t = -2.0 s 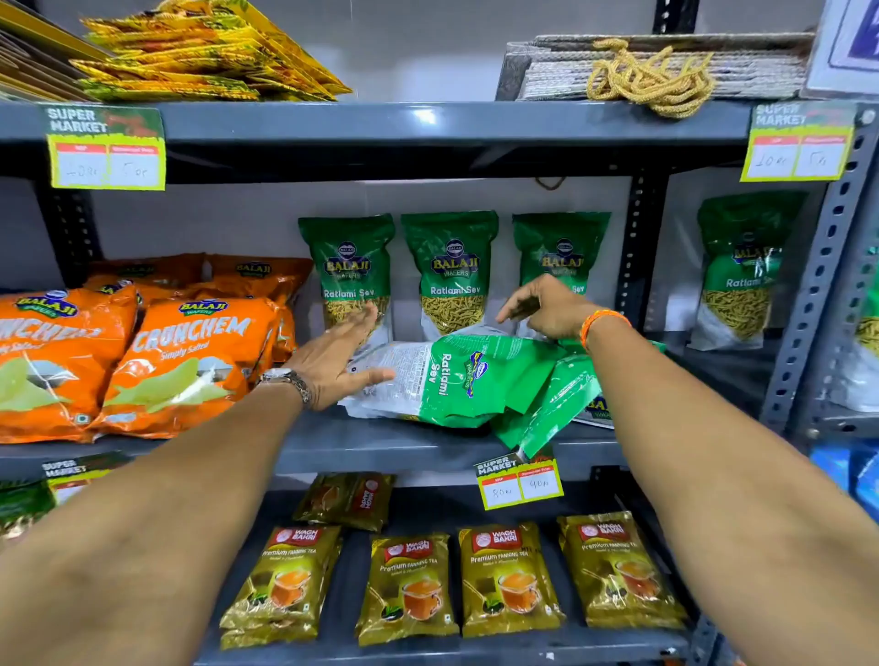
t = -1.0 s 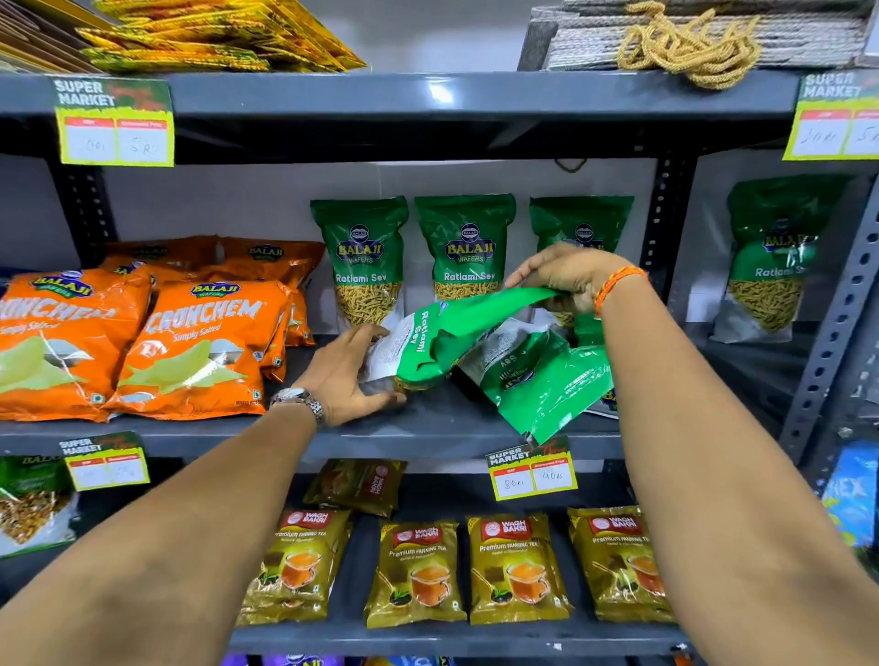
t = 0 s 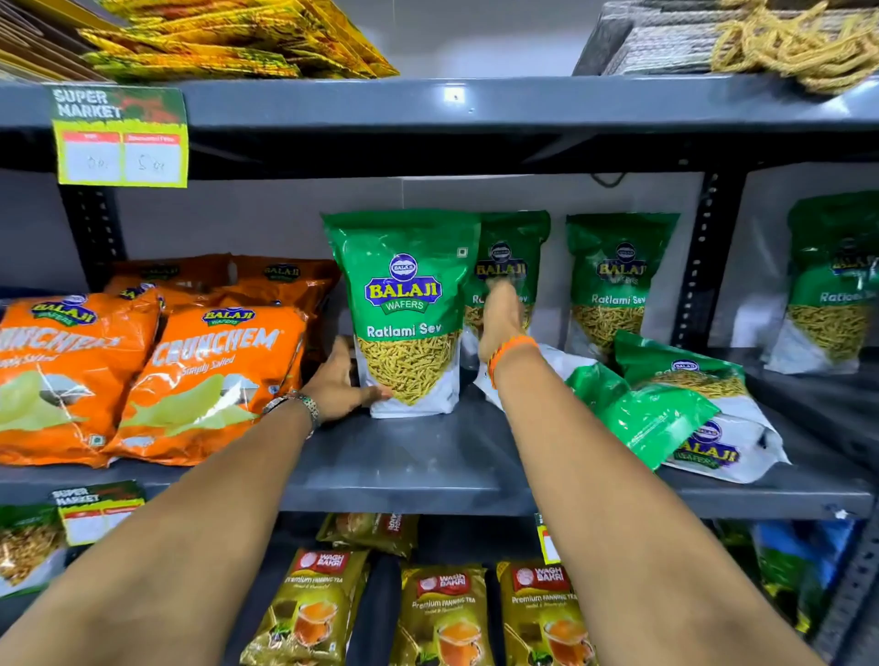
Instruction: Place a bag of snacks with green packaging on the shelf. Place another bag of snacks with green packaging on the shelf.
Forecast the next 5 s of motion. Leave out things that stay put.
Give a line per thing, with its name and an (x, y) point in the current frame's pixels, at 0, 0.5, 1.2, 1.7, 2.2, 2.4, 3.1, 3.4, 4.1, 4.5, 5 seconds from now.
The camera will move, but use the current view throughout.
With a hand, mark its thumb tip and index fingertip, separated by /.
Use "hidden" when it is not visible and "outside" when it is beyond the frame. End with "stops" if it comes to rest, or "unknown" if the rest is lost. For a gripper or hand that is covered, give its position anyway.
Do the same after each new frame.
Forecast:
green Balaji Ratlami Sev bag: (405, 313) (393, 314) (366, 327) stops
green Balaji Ratlami Sev bag: (613, 402) (613, 402) (613, 402) (613, 402) (605, 420) (592, 415) (551, 326) (536, 308) (520, 305) (519, 308) (518, 320)
left hand: (395, 396)/(363, 344) (369, 401)/(355, 355) (342, 418)/(320, 365) (433, 432)/(441, 387) (510, 436)/(524, 362) (525, 433)/(525, 362) (526, 391)/(510, 360) (518, 364)/(489, 350) (505, 350)/(482, 346) (505, 351)/(480, 349) (512, 359)/(470, 362)
right hand: (484, 277)/(472, 293) (389, 363)/(422, 342) (369, 388)/(410, 361) (626, 409)/(565, 347) (680, 461)/(658, 404) (677, 414)/(669, 399) (602, 236)/(600, 244) (580, 212)/(577, 214) (551, 311)/(550, 333) (546, 322)/(550, 338) (550, 340)/(545, 351)

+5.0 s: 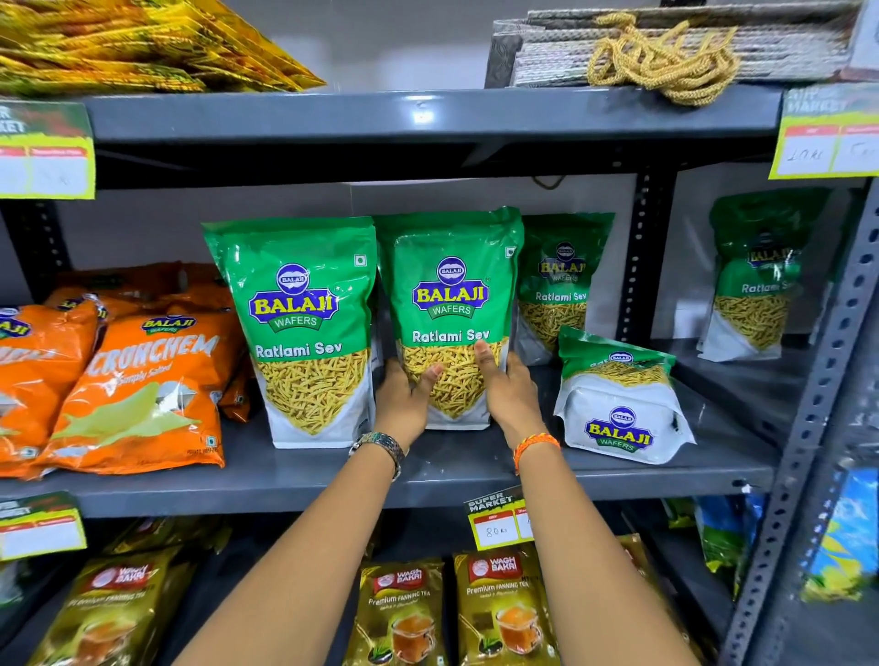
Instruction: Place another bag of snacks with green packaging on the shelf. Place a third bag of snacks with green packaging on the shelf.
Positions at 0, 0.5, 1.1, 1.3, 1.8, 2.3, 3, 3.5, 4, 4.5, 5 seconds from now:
green Balaji Ratlami Sev bag: (621, 397) (621, 397) (620, 398) (619, 398) (630, 358) (588, 316) (586, 316) (596, 324) stops
left hand: (446, 356)/(412, 361) (445, 385)/(414, 366) (579, 368)/(559, 399) (590, 361)/(584, 394) (574, 376)/(583, 375) (556, 397)/(531, 362) (548, 398)/(529, 357) (555, 413)/(531, 370) (556, 415)/(535, 377) (564, 421)/(538, 380) (491, 390)/(458, 366)
right hand: (479, 336)/(483, 348) (484, 338)/(511, 344) (622, 354)/(650, 363) (630, 361)/(648, 371) (646, 337)/(677, 351) (597, 324)/(640, 305) (579, 358)/(598, 341) (588, 370)/(606, 347) (592, 371)/(606, 350) (595, 379)/(610, 351) (616, 350)/(673, 344)

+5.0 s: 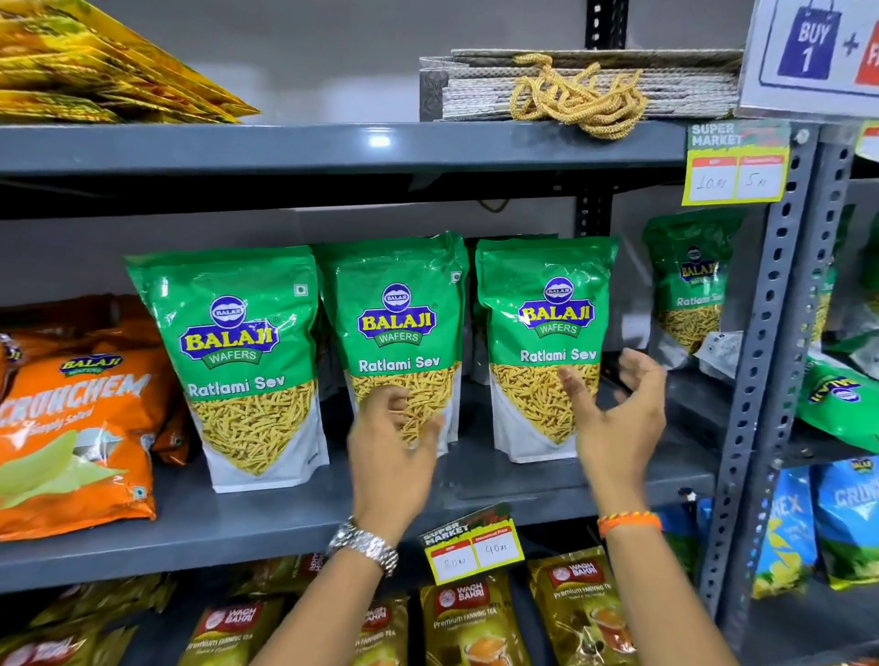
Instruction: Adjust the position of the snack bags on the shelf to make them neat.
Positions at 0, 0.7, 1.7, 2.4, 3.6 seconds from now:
left hand: (442, 416)/(408, 393) (368, 421)/(365, 414) (244, 450)/(229, 426) (231, 438)/(203, 430) (221, 471)/(181, 440)
right hand: (560, 369)/(614, 360) (416, 435)/(448, 397) (401, 444)/(410, 398) (277, 465)/(317, 411) (366, 463)/(373, 419)

